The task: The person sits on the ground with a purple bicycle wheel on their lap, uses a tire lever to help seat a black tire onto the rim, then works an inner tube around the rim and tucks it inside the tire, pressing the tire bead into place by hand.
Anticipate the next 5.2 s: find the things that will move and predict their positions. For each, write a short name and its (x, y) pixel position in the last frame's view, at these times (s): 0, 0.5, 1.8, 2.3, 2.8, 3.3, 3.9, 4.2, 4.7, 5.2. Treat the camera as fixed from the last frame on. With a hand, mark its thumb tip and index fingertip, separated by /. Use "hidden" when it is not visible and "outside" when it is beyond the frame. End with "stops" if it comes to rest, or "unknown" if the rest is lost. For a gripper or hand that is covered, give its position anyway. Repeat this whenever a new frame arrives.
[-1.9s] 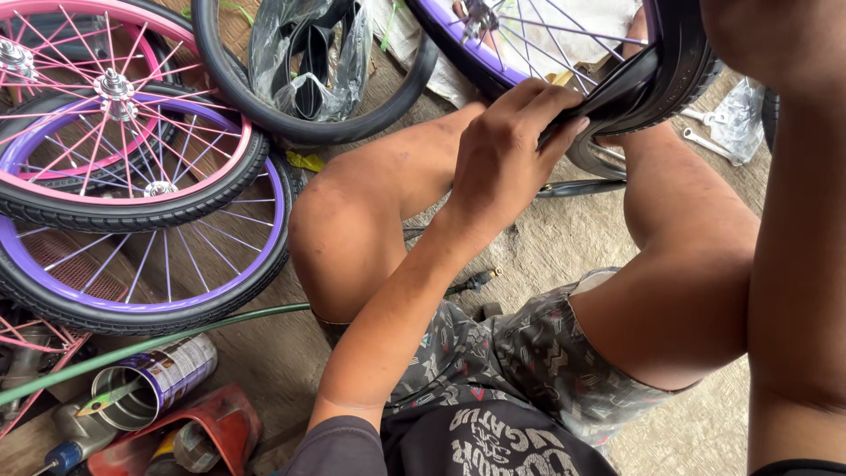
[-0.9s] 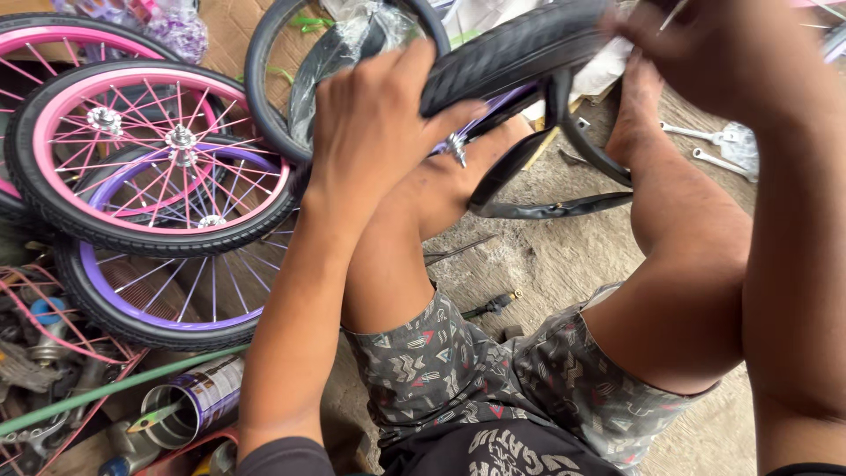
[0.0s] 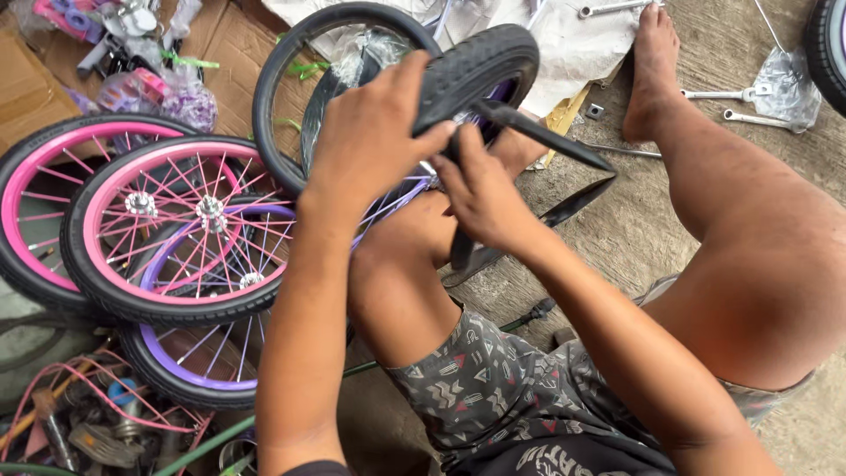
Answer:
purple bicycle wheel with black tire: (436, 132) (400, 142) (386, 139) (390, 137) (395, 144) (359, 161) (344, 152) (345, 222) stops
black inner tube: (529, 192) (498, 188) (480, 171) (480, 189) (471, 190) (547, 208) (556, 256) (585, 207) (577, 147) (605, 134)
left hand: (452, 126)/(418, 55) (408, 94)/(370, 52) (374, 58)/(337, 56) (420, 63)/(388, 22) (435, 56)/(407, 26) (358, 92)/(316, 59) (316, 114)/(267, 55) (541, 277)/(527, 209) (485, 198)/(509, 183) (487, 177)/(502, 179)
right hand: (438, 163)/(454, 150) (406, 159)/(418, 151) (442, 186)/(462, 180) (455, 120)/(469, 84) (453, 147)/(461, 147) (541, 241)/(535, 208) (582, 224)/(583, 205) (628, 169)/(622, 148) (649, 82)/(648, 53) (718, 78)/(717, 54)

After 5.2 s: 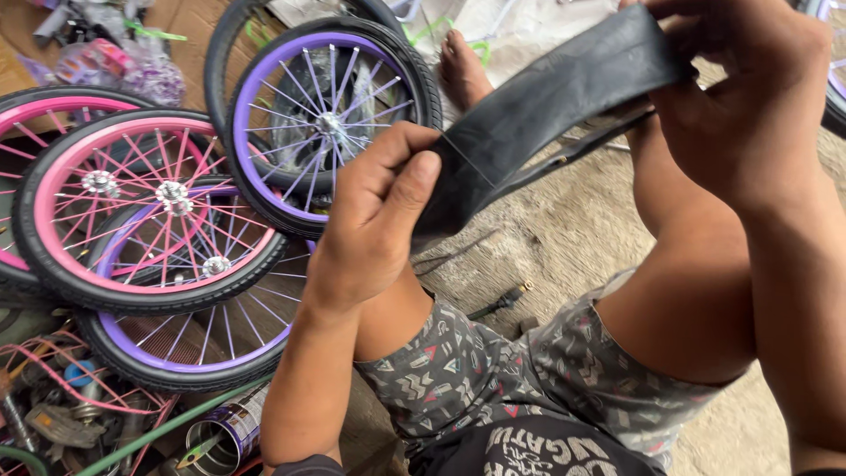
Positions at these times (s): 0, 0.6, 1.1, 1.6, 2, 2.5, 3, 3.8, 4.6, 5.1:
black inner tube: (555, 119) (465, 157) (476, 145) (535, 136) (602, 126) (598, 182) (527, 175) (494, 183) (506, 189) (496, 180)
green air hose with brass nozzle: (211, 405) (211, 405) (211, 405) (211, 405) (211, 405) (289, 365) (285, 317) (250, 336) (275, 321) (281, 328)
left hand: (433, 160)/(451, 162) (419, 47)/(460, 62) unknown
right hand: (671, 65)/(668, 39) (577, 131)/(619, 85) (522, 232)/(489, 202) (530, 121)/(531, 142) (551, 115)/(549, 129) (581, 121)/(578, 130) (544, 163)/(543, 163) (518, 181)/(519, 173) (522, 189)/(530, 181) (518, 207)/(524, 181)

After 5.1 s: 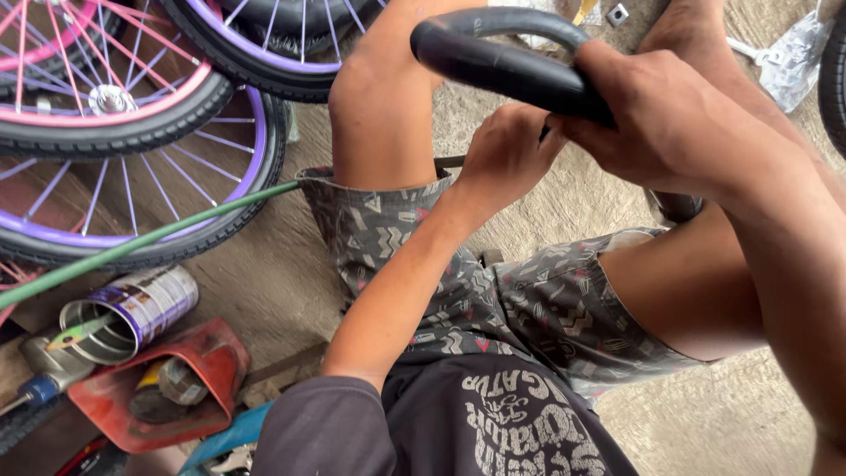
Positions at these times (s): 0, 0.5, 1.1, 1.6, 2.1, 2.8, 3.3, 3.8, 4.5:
black inner tube: (555, 79) (632, 152) (615, 99) outside (687, 44) (703, 63) (713, 121) (722, 143) (710, 146)
green air hose with brass nozzle: (218, 210) (220, 178) (174, 163) stops
left hand: (569, 124)/(563, 109) (531, 60)/(482, 13) outside outside (558, 190)/(623, 57) (638, 271)/(746, 124) (619, 257)/(673, 156) (669, 297)/(640, 237) (678, 275)/(683, 220)
right hand: (569, 124)/(593, 92) outside outside outside outside outside outside/(834, 82) (731, 190)/(744, 181) (737, 186)/(748, 198)

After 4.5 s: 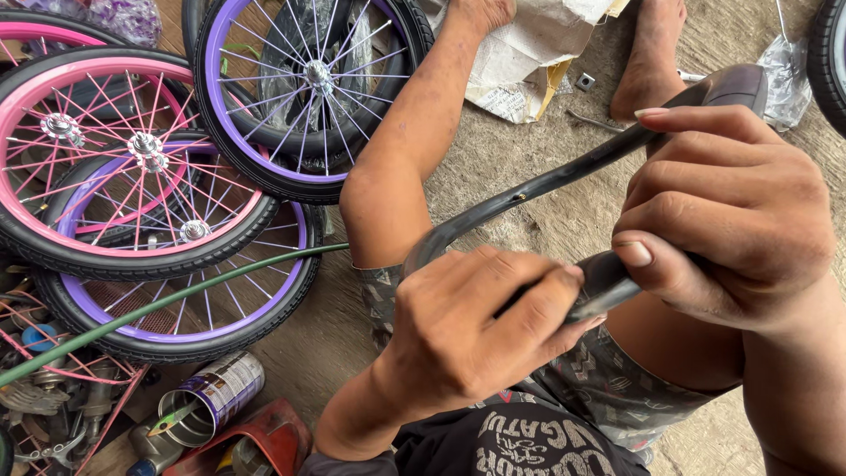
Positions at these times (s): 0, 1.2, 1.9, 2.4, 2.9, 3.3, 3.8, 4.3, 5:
black inner tube: (582, 212) (568, 214) (565, 217) (565, 216) (564, 220) (563, 222) (619, 187) (618, 206) (43, 472)
left hand: (590, 313)/(566, 271) (595, 362)/(577, 329) (592, 365)/(573, 332) (565, 327)/(554, 324) (566, 333)/(551, 325) (555, 325)/(549, 325) (439, 193)/(438, 194) (623, 367)/(617, 304) (154, 343)/(217, 183)
right hand: (607, 238)/(635, 243) (565, 267)/(595, 270) (563, 271)/(591, 271) (553, 261)/(595, 267) (551, 249)/(594, 262) (551, 254)/(592, 262) (622, 189)/(641, 164) (656, 167)/(665, 124) (559, 28)/(574, 7)

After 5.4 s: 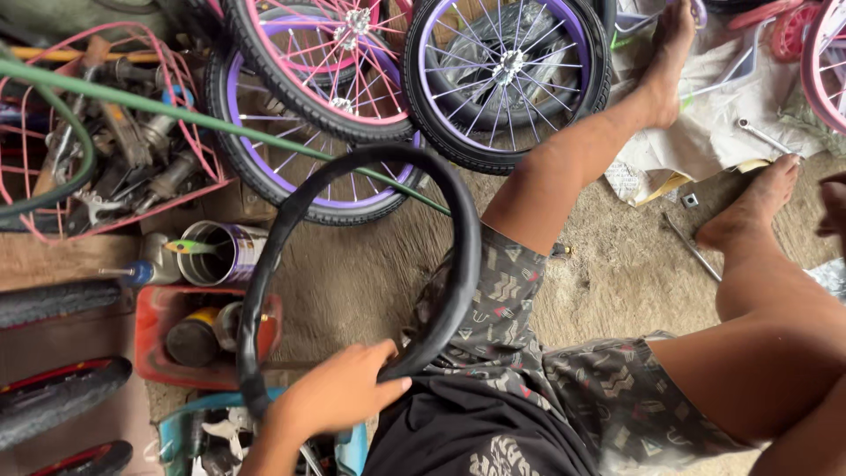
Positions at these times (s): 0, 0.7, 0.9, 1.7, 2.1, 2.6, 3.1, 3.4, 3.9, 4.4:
purple bicycle wheel with black tire: (508, 66) (508, 66) (508, 66) (579, 85) (624, 174) (665, 195) (663, 167) (649, 213) (614, 239) (640, 242)
black inner tube: (360, 284) (335, 236) stops
black inner tube: (513, 46) (513, 46) (513, 46) (513, 46) (513, 46) (513, 46) (513, 46) (513, 46) (543, 33) outside
left hand: (470, 362)/(469, 317) (434, 225)/(416, 219) (448, 145)/(432, 155) (611, 129)/(600, 114) (613, 182)/(618, 173) (605, 130)/(602, 97) (606, 122)/(569, 118) (531, 112)/(527, 130) (551, 126)/(537, 110) (721, 228)/(716, 192)
right hand: (772, 178)/(780, 174) (766, 275)/(772, 259) (760, 283)/(763, 263) (677, 247)/(705, 165) (596, 245)/(641, 157) (750, 232)/(735, 171) (772, 163)/(797, 172) (761, 253)/(761, 219) (705, 332)/(690, 281) outside

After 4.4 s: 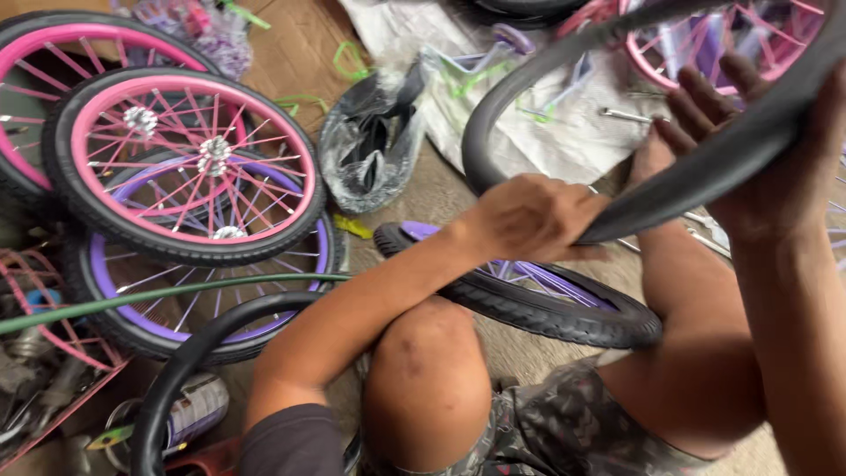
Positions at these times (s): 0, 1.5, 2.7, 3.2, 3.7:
black inner tube: (648, 112) (597, 122) (574, 210) (576, 178) (573, 181)
left hand: (595, 242)/(579, 210) (618, 159)/(679, 74) (621, 238)/(614, 186) (605, 209)/(618, 163) (604, 220)/(610, 173)
right hand: (828, 86)/(728, 89) (736, 143)/(682, 157) (640, 218)/(616, 193) (655, 204)/(653, 186) (646, 223)/(636, 206)

